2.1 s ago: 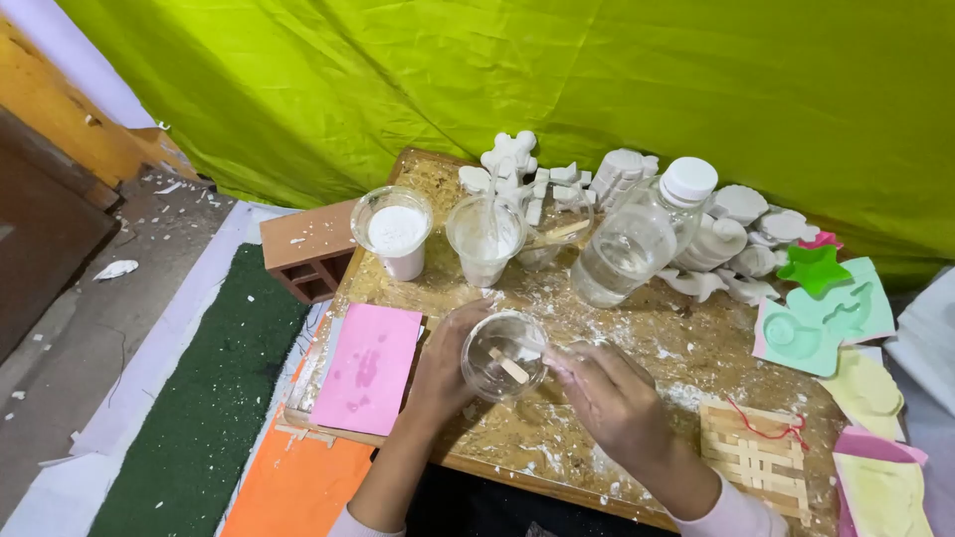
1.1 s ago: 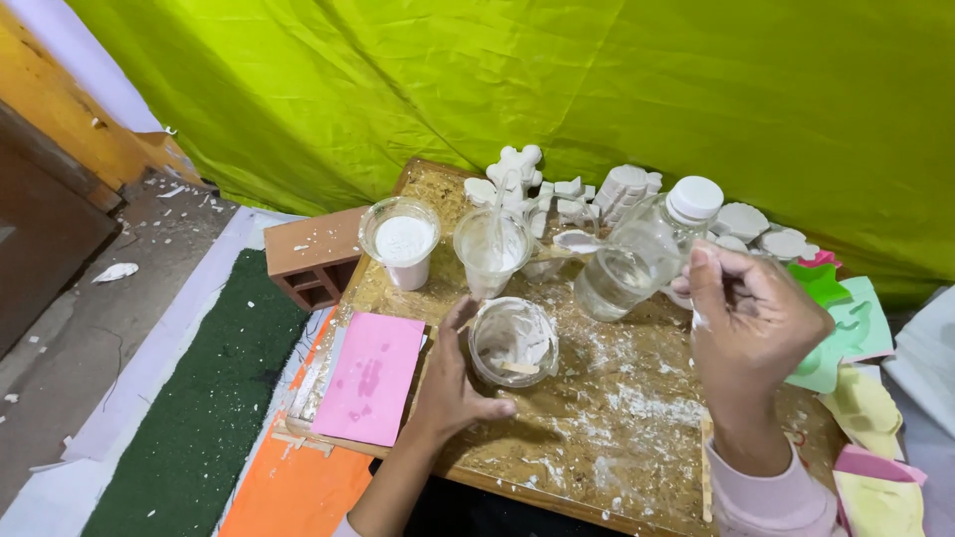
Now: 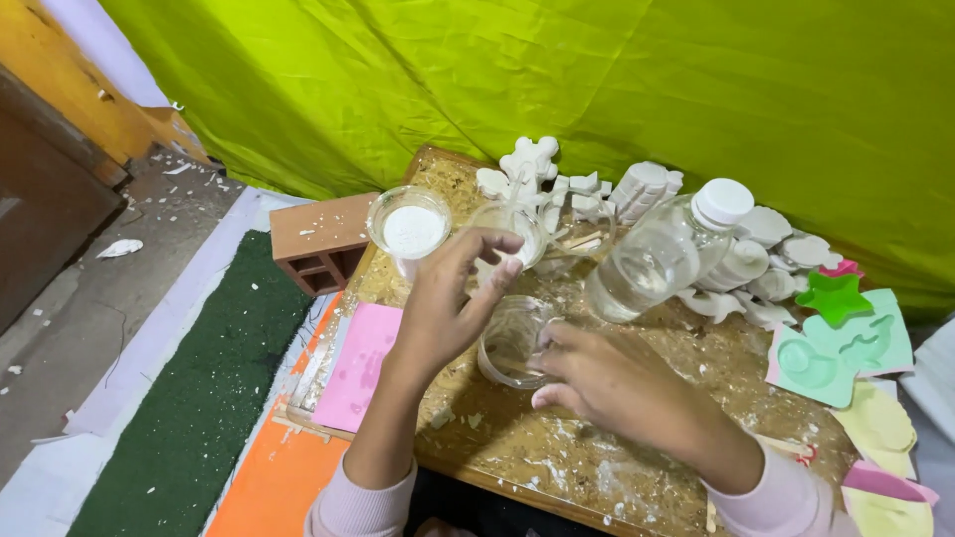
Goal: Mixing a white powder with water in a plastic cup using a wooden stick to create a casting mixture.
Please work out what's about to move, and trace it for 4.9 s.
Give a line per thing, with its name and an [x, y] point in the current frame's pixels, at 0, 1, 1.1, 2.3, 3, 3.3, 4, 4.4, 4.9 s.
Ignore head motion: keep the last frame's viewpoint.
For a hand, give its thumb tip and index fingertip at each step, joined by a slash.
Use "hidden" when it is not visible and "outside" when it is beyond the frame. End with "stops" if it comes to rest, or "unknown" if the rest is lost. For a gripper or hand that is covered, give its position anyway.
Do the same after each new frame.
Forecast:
wooden stirring stick: [549, 356] [607, 292] [623, 249] hidden hidden hidden hidden hidden hidden
clear plastic spoon with plaster crust: hidden hidden hidden [554, 206] [632, 211] [578, 176] [526, 197] [527, 195] [542, 158]
left hand: [515, 263]/[518, 249] [492, 346]/[504, 306] [502, 334]/[503, 303] [492, 258]/[492, 245] [584, 240]/[588, 225] [568, 222]/[564, 220] [567, 222]/[557, 230] [566, 232]/[554, 235] [577, 184]/[559, 188]
right hand: [538, 404]/[539, 381] [663, 310]/[656, 287] [673, 257]/[661, 241] [573, 218]/[569, 220] [661, 186]/[661, 184] [608, 217]/[625, 194] [592, 231]/[585, 231] [587, 235]/[581, 232] [589, 189]/[577, 198]

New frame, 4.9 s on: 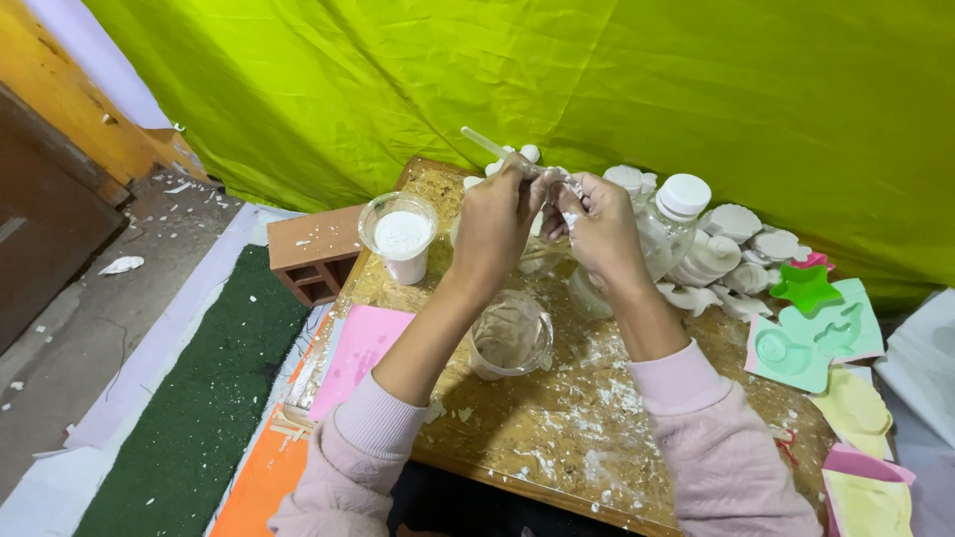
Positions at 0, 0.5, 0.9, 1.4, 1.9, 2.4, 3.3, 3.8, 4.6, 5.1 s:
clear plastic spoon with plaster crust: [515, 160] [502, 175] [509, 177] [519, 181] [526, 181] [535, 192] [546, 213] [559, 214] [579, 242] [554, 235]
left hand: [548, 182]/[533, 187] [538, 201]/[517, 207] [532, 201]/[523, 216] [534, 211]/[519, 220] [542, 210]/[529, 214] [546, 225]/[538, 225] [552, 243]/[542, 243] [558, 245]/[553, 244] [573, 263]/[571, 258] [547, 243]/[550, 230]
right hand: [559, 186]/[549, 194] [542, 207]/[542, 202] [548, 210]/[545, 216] [542, 222]/[539, 211] [550, 225]/[553, 223] [559, 232]/[562, 240] [569, 268]/[571, 264] [565, 281]/[568, 275] [586, 313]/[588, 310] [465, 411]/[460, 405]

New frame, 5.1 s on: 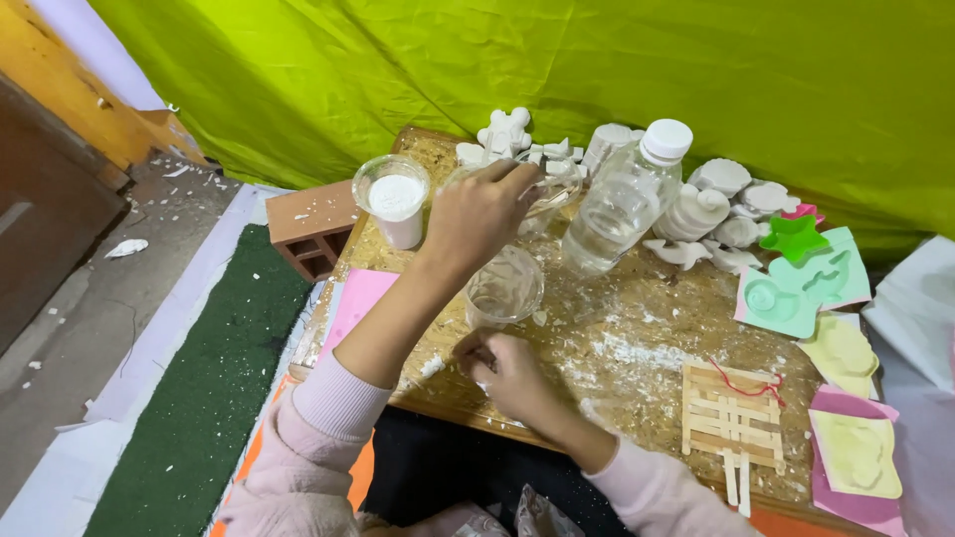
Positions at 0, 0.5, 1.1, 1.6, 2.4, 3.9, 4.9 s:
clear plastic mixing cup with plaster residue: [503, 289] [503, 289] [503, 289] [503, 289] [535, 330] [597, 325] [624, 326]
clear plastic spoon with plaster crust: [540, 185] [555, 130] [543, 170] hidden hidden hidden hidden
left hand: [533, 194]/[536, 180] [551, 149]/[538, 125] [522, 149]/[532, 149] [428, 192]/[435, 158] [547, 356]/[522, 295] [577, 404]/[564, 304] [512, 215]/[449, 193]
right hand: [461, 362]/[456, 357] [429, 376]/[421, 353] [451, 367]/[445, 363] [449, 361]/[443, 361] [588, 317]/[577, 308] [623, 260]/[628, 251] [653, 287]/[638, 292]

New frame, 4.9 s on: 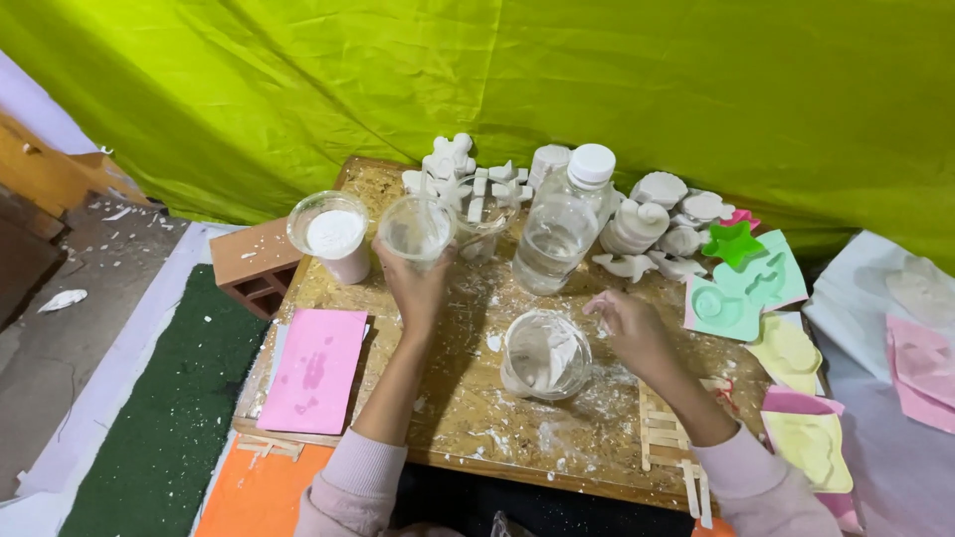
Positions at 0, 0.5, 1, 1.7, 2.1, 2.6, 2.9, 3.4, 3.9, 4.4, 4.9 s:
clear plastic cup with a little white powder: [416, 233] [427, 259] [446, 267] [443, 270] [427, 275] [452, 281] [496, 299] [498, 317] [499, 322] [509, 320] [516, 296]
clear plastic spoon: [425, 209] [425, 209] [425, 209] [425, 209] [425, 209] [425, 209] [425, 209] [529, 314] [525, 321] [526, 319] [533, 309]
left hand: [457, 245]/[392, 226] [469, 273]/[401, 243] [489, 285]/[415, 248] [482, 304]/[413, 254] [472, 297]/[412, 259] [501, 311]/[456, 250] [521, 318]/[484, 260] [517, 329]/[481, 266] [511, 314]/[483, 272] [516, 319]/[493, 273] [515, 299]/[508, 257]
right hand: [603, 304]/[590, 311] [587, 311]/[597, 339] [576, 318]/[572, 309] [575, 315]/[583, 338] [580, 326]/[575, 327] [594, 313]/[592, 311] [582, 318]/[612, 247] [565, 337]/[583, 353] [554, 341]/[559, 355] [557, 330]/[561, 337] [567, 334]/[547, 321]

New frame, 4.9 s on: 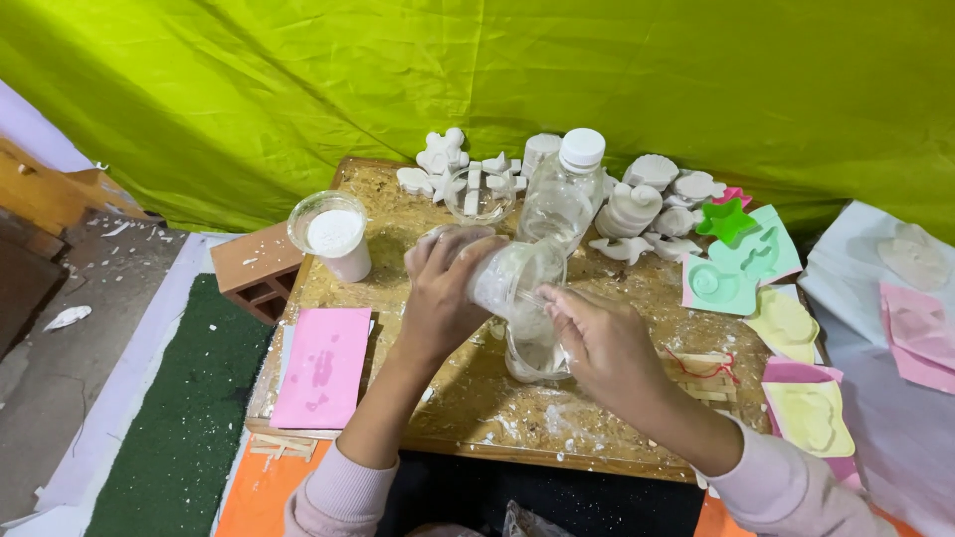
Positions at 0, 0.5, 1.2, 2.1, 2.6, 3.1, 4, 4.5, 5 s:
clear plastic cup with a little white powder: [512, 280] [511, 271] [494, 300] [492, 297] [485, 304] [488, 285] [497, 273] [489, 273] [438, 262]
clear plastic spoon: [530, 294] [538, 286] [495, 300] [506, 294] [502, 295] [514, 298] [537, 290] [564, 294] [595, 325]
left hand: [511, 285]/[502, 243] [507, 285]/[495, 230] [504, 287]/[484, 253] [493, 284]/[468, 253] [489, 280]/[464, 256] [494, 282]/[460, 245] [502, 307]/[481, 236] [498, 310]/[464, 243] [474, 296]/[406, 245]
right hand: [563, 315]/[544, 304] [565, 289]/[547, 280] [515, 308]/[514, 314] [540, 305]/[542, 311] [526, 301]/[529, 309] [545, 324]/[545, 326] [568, 294]/[543, 291] [612, 306]/[585, 302] [648, 338]/[622, 329]

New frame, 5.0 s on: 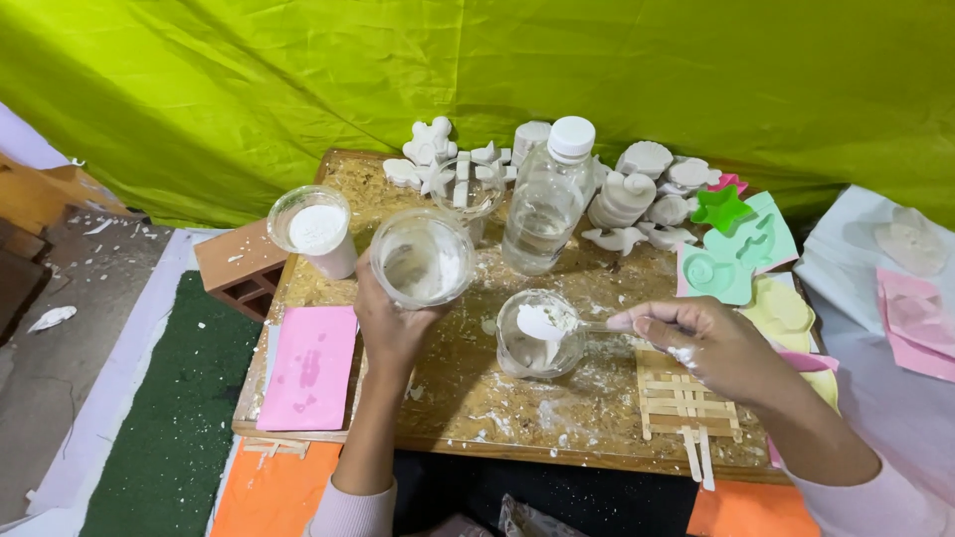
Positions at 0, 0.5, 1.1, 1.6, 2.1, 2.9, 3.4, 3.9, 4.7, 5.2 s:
clear plastic cup with a little white powder: [422, 258] [408, 266] [384, 263] [478, 309] [485, 297] [489, 281] [490, 279] [482, 285] [408, 272] [421, 290]
clear plastic spoon: [582, 325] [558, 336] [581, 315] [553, 304] [520, 308] [516, 307] [519, 304] [531, 302] [572, 335] [569, 347]
left hand: [461, 292]/[389, 241] [451, 301]/[415, 257] [448, 294]/[425, 266] [472, 297]/[439, 258] [460, 287]/[447, 256] [439, 283]/[446, 245] [444, 283]/[450, 243] [475, 304]/[436, 264] [454, 302]/[407, 268] [458, 306]/[403, 267]
right hand: [639, 334]/[613, 325] [598, 362]/[608, 374] [623, 320]/[609, 318] [646, 310]/[627, 308] [550, 335]/[560, 339] [551, 311]/[530, 316] [556, 315]/[538, 319] [580, 304]/[561, 307] [622, 354]/[607, 340] [612, 380]/[605, 358]

